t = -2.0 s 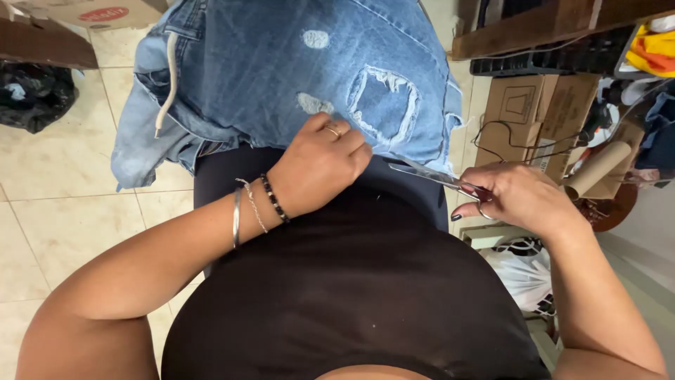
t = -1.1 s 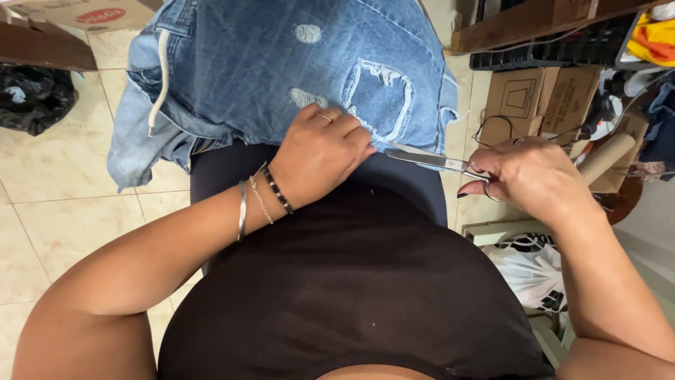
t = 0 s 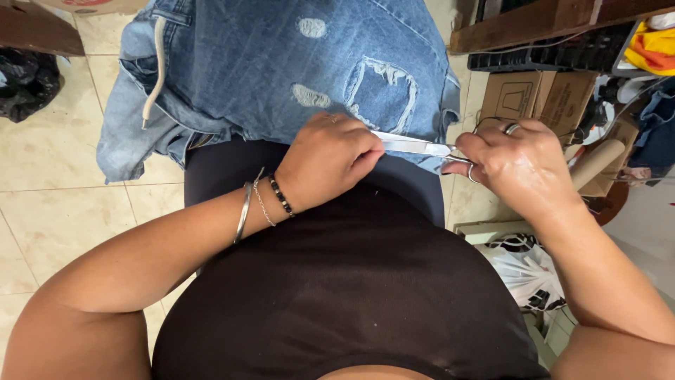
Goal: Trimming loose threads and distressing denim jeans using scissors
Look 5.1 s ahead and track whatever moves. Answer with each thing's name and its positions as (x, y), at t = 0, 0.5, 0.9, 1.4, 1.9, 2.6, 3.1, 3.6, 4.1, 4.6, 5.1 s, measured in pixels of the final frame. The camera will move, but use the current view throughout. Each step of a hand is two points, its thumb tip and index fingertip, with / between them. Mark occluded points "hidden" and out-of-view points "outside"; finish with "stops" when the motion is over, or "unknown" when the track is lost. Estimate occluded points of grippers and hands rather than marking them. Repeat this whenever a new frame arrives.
distressed blue denim shorts: (290, 70) (288, 68) (292, 67) (295, 67) (295, 68) (302, 68) (301, 60) (290, 39) (276, 38) (271, 43) (257, 43)
silver metal scissors: (435, 150) (476, 126) (457, 160) (459, 159) (444, 148) (492, 157) (463, 98) (431, 59) (444, 68) (401, 35) (434, 47)
left hand: (379, 151)/(372, 160) (18, 155)/(6, 127) (384, 161)/(375, 138) (359, 134)/(360, 146) (361, 122)/(374, 131) (283, 85)/(273, 93) (400, 150)/(379, 137) (377, 93)/(380, 76) (364, 95)/(369, 96) (345, 74)/(348, 51) (304, 20)/(313, 24)
right hand: (444, 165)/(478, 152) (471, 182)/(484, 165) (466, 198)/(478, 172) (468, 190)/(490, 173) (457, 176)/(494, 163) (471, 173)/(486, 160) (428, 121)/(451, 108) (399, 89)/(431, 60) (411, 94)/(431, 72) (389, 73)/(404, 49) (413, 93)/(427, 76)

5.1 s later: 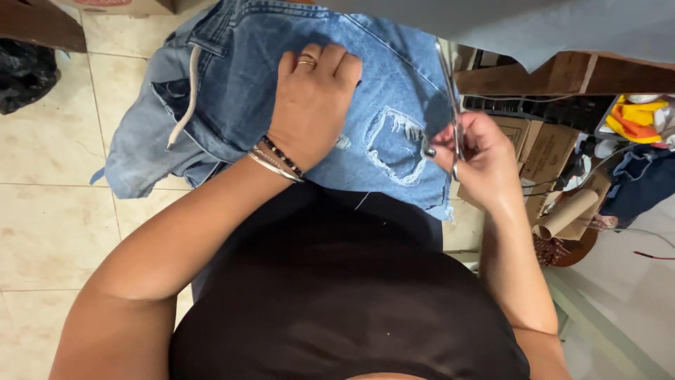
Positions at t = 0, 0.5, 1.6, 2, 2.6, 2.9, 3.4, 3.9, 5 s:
distressed blue denim shorts: (306, 103) (298, 106) (295, 107) (296, 106) (305, 105) (305, 109) (327, 118) (339, 128) (390, 125)
silver metal scissors: (455, 111) (454, 134) (433, 139) (430, 131) (497, 120) (497, 130) (495, 169) (469, 188) (529, 125)
left hand: (341, 75)/(348, 80) (346, 90)/(362, 82) (348, 87)/(356, 100) (362, 78)/(365, 92) (230, 62)/(239, 50) (305, 144)/(329, 136) (346, 171)/(360, 154) (295, 156)/(325, 147) (418, 215)/(419, 217)
right hand: (431, 148)/(445, 135) (444, 184)/(440, 181) (431, 185)/(458, 162) (439, 167)/(471, 151) (474, 171)/(488, 164) (462, 171)/(468, 173) (449, 206)/(459, 200) (433, 233)/(450, 228) (482, 130)/(499, 132)

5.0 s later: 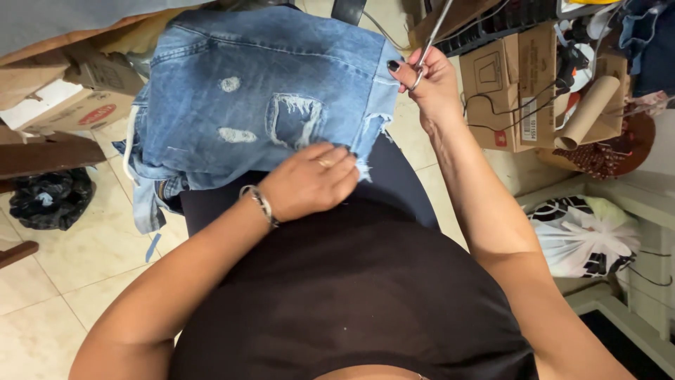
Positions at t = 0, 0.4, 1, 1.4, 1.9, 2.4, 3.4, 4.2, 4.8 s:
distressed blue denim shorts: (258, 100) (244, 104) (223, 107) (228, 118) (226, 119) (224, 122) (230, 119) (234, 120) (244, 115)
silver metal scissors: (432, 42) (441, 44) (471, 9) (451, 43) (417, 93) (426, 99) (401, 123) (435, 117) (438, 157)
left hand: (347, 171)/(350, 173) (285, 163)/(289, 164) (263, 141)/(255, 112) (308, 199)/(324, 195) (315, 202)/(337, 195) (327, 189)/(334, 180) (331, 198)/(331, 176) (330, 190)/(332, 182) (389, 128)/(382, 141)
right hand: (392, 68)/(410, 63) (394, 68)/(412, 67) (389, 59)/(421, 44) (407, 93)/(424, 79) (381, 146)/(398, 133) (389, 148)/(406, 134) (377, 181)/(390, 164) (406, 183)/(418, 165) (428, 193)/(441, 166)

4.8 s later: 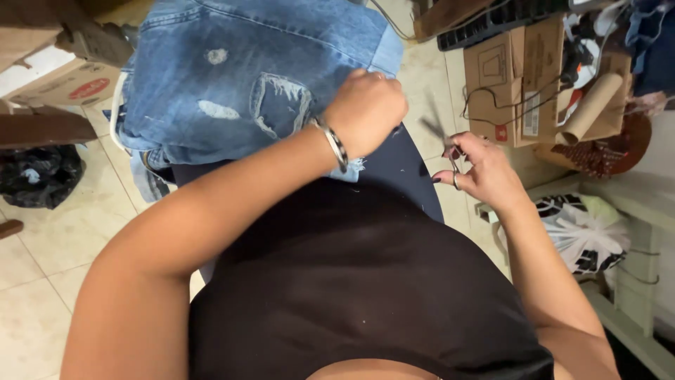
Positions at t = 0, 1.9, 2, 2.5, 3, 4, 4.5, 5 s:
distressed blue denim shorts: (251, 87) (210, 100) (209, 102) (205, 113) outside outside hidden (95, 92)
left hand: (399, 109)/(392, 121) (298, 189)/(299, 181) (308, 188)/(295, 184) (307, 192)/(293, 180) (23, 179)/outside unknown
right hand: (434, 178)/(448, 152) outside outside (361, 65)/(334, 64) outside unknown

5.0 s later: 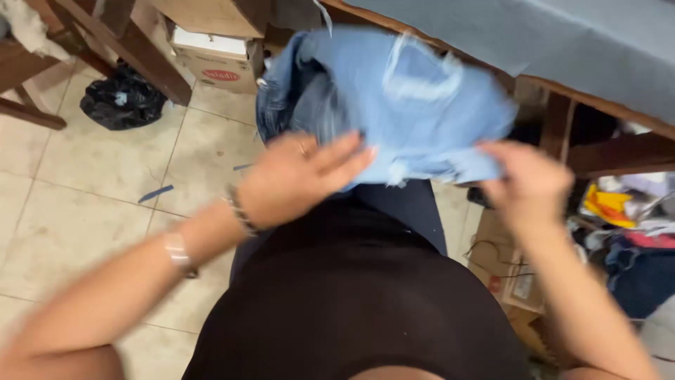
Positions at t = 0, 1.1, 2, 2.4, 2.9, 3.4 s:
distressed blue denim shorts: (380, 106) (377, 136) stops
left hand: (332, 150)/(366, 142) (382, 188)/(381, 191) (380, 189)/(378, 191) (377, 187)/(378, 189) (375, 189)/(375, 191) (375, 187)/(372, 193)
right hand: (479, 148)/(490, 132) (409, 208)/(412, 206) (402, 206)/(406, 185) (391, 209)/(402, 199) (382, 194)/(389, 197) (395, 199)/(397, 202)

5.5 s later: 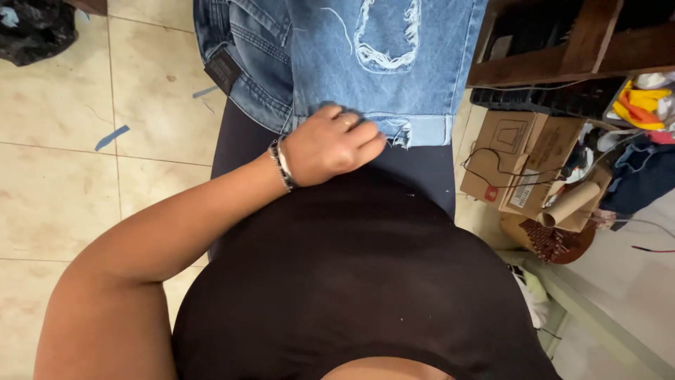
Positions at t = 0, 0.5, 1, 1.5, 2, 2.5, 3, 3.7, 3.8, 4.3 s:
distressed blue denim shorts: (343, 61) (345, 69) (342, 81) (346, 87) (346, 89) (342, 85) stops
silver metal scissors: hidden hidden hidden (458, 178) (448, 171) (464, 142) (413, 126) (425, 172) (414, 166) (408, 159)
left hand: (376, 143)/(372, 142) (373, 146)/(376, 145) (367, 145)/(367, 148) (366, 145)/(361, 153) (370, 147)/(365, 152) (355, 175)/(362, 143) (340, 128)/(354, 133) (367, 126)/(363, 135) stops

